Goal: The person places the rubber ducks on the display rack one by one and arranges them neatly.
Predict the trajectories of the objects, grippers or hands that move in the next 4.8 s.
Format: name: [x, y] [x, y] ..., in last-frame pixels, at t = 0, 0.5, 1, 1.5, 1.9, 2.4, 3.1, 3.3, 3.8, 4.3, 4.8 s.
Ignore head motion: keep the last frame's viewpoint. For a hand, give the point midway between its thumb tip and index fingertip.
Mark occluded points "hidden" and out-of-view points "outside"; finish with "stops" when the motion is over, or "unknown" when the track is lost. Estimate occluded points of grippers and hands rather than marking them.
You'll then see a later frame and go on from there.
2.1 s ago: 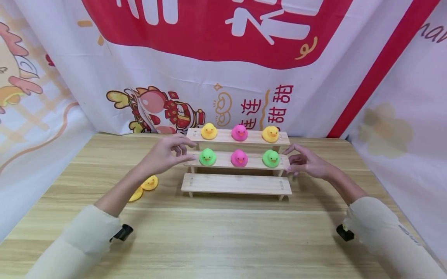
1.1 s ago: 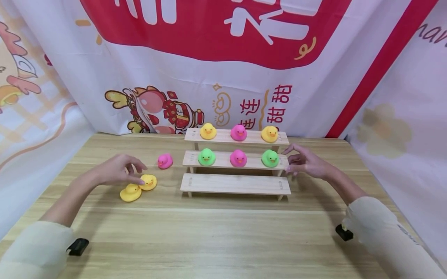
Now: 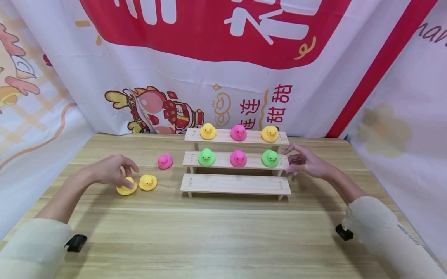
yellow rubber duck: [126, 187] [132, 175] [132, 173] [139, 164] [151, 163] [166, 171] [185, 180] [190, 180] [203, 180] [215, 180] [211, 178]
left hand: [134, 181] [132, 176] [134, 173] [138, 166] [148, 165] [164, 172] [183, 178] [189, 179] [202, 181] [214, 180] [211, 178]

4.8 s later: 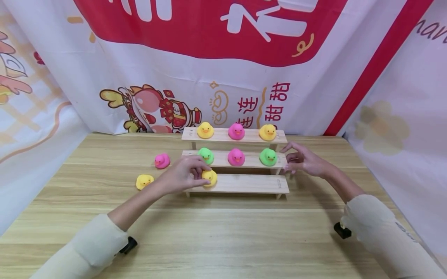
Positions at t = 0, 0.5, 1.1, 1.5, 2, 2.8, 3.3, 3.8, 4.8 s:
yellow rubber duck: [209, 178] [219, 184] [236, 186] [247, 186] [266, 184] [274, 184] stops
left hand: [208, 178] [219, 184] [235, 186] [249, 186] [266, 184] [277, 184] [274, 185] [248, 188] [180, 175]

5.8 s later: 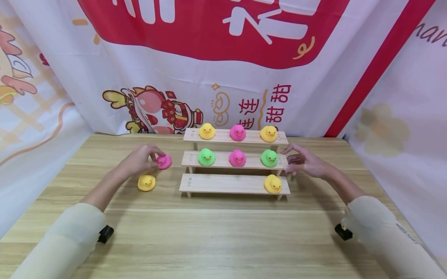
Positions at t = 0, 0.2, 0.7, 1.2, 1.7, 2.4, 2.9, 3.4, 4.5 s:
pink rubber duck: [163, 162] [164, 162] [161, 161] [164, 161] [169, 162] [172, 169] [181, 175] [190, 177] [214, 184]
left hand: [160, 161] [160, 161] [158, 161] [161, 161] [167, 162] [171, 170] [179, 174] [187, 176] [212, 185]

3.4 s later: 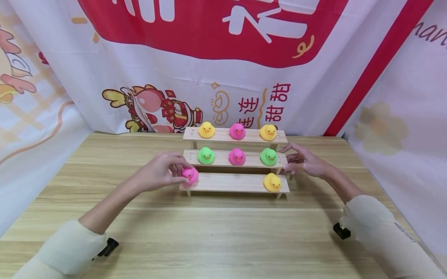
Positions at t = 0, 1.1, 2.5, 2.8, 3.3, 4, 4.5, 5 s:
pink rubber duck: [190, 176] [214, 183] [237, 183] stops
left hand: [187, 175] [212, 184] [238, 182] [238, 182] [235, 179] [205, 179] [175, 168] [153, 172]

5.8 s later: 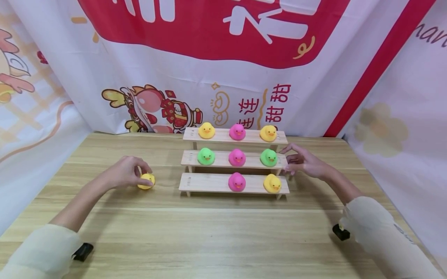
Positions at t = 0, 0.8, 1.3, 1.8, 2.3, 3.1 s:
yellow rubber duck: [146, 181] [147, 180] [154, 176] [164, 176] [180, 179] [201, 182]
left hand: [149, 179] [148, 178] [155, 175] [164, 176] [179, 177] [201, 181]

